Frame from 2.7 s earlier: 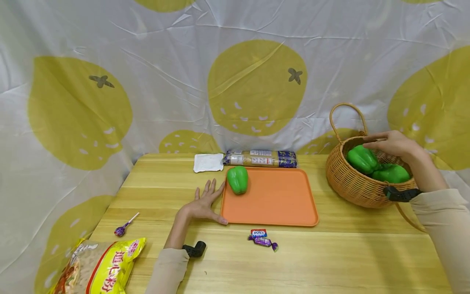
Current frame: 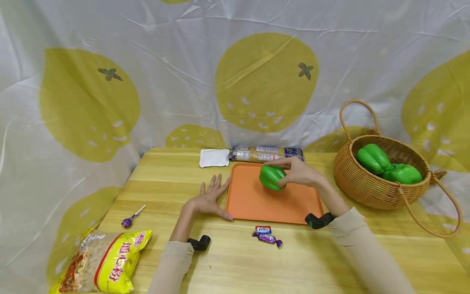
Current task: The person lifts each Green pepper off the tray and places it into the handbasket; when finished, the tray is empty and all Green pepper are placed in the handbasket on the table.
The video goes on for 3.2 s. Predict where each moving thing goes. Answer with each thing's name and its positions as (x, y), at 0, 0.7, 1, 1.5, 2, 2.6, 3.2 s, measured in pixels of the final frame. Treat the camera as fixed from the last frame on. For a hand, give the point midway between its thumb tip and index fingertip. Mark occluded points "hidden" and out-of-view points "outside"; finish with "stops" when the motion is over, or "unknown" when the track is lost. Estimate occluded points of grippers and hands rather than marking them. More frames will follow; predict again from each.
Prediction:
green bell pepper: (272, 177) (333, 158) (363, 142) (395, 137) (401, 148) stops
right hand: (267, 176) (329, 155) (362, 136) (389, 127) (394, 139) (395, 143) (396, 145)

